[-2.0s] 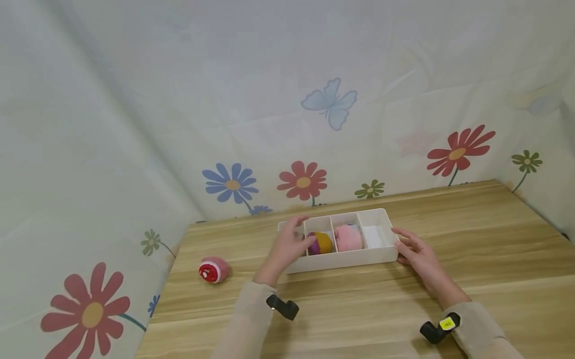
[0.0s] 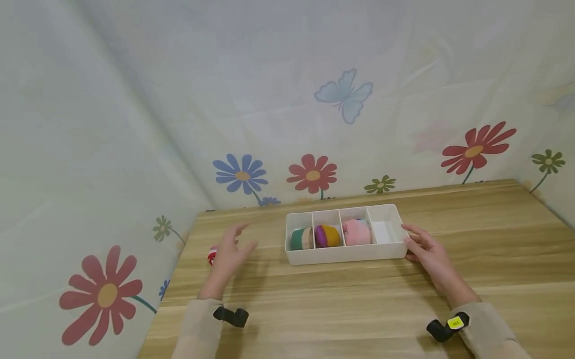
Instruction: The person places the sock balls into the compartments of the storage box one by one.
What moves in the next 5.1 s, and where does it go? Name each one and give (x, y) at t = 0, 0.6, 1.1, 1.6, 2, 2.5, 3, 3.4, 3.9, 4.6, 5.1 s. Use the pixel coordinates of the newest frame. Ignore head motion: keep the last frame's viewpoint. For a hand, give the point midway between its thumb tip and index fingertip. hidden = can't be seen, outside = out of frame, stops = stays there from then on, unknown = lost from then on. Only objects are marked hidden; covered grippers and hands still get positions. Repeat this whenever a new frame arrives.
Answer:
dark pink and red sock ball with white stripe: (215, 256) (215, 256) (215, 256) (222, 257) (223, 256) (225, 256) (230, 248) (236, 244) (246, 239) (264, 234) (278, 229)
left hand: (248, 231) (229, 235) (219, 242) (224, 248) (224, 252) (227, 251) (233, 244) (239, 240) (248, 235) (264, 230) (277, 226)

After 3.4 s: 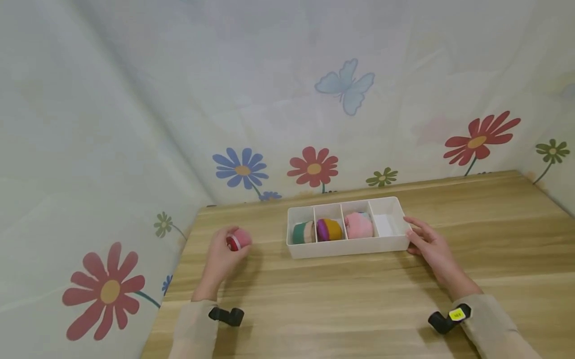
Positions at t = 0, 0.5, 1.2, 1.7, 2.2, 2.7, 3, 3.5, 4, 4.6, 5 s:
dark pink and red sock ball with white stripe: (238, 239) (248, 235) (264, 229) (278, 224) (290, 221) (306, 219) (315, 217) (331, 215) (349, 216) (362, 216) (369, 217)
left hand: (240, 235) (250, 230) (266, 225) (278, 221) (291, 219) (306, 216) (315, 214) (331, 213) (348, 212) (361, 213) (369, 216)

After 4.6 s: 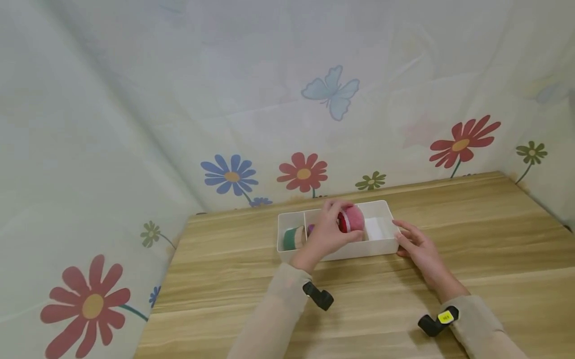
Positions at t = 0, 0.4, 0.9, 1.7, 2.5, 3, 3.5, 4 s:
dark pink and red sock ball with white stripe: (351, 219) (358, 221) (371, 223) (382, 222) (385, 220) (383, 221) (380, 229) (380, 229)
left hand: (350, 217) (358, 219) (370, 220) (381, 220) (384, 219) (383, 219) (379, 220) (365, 220)

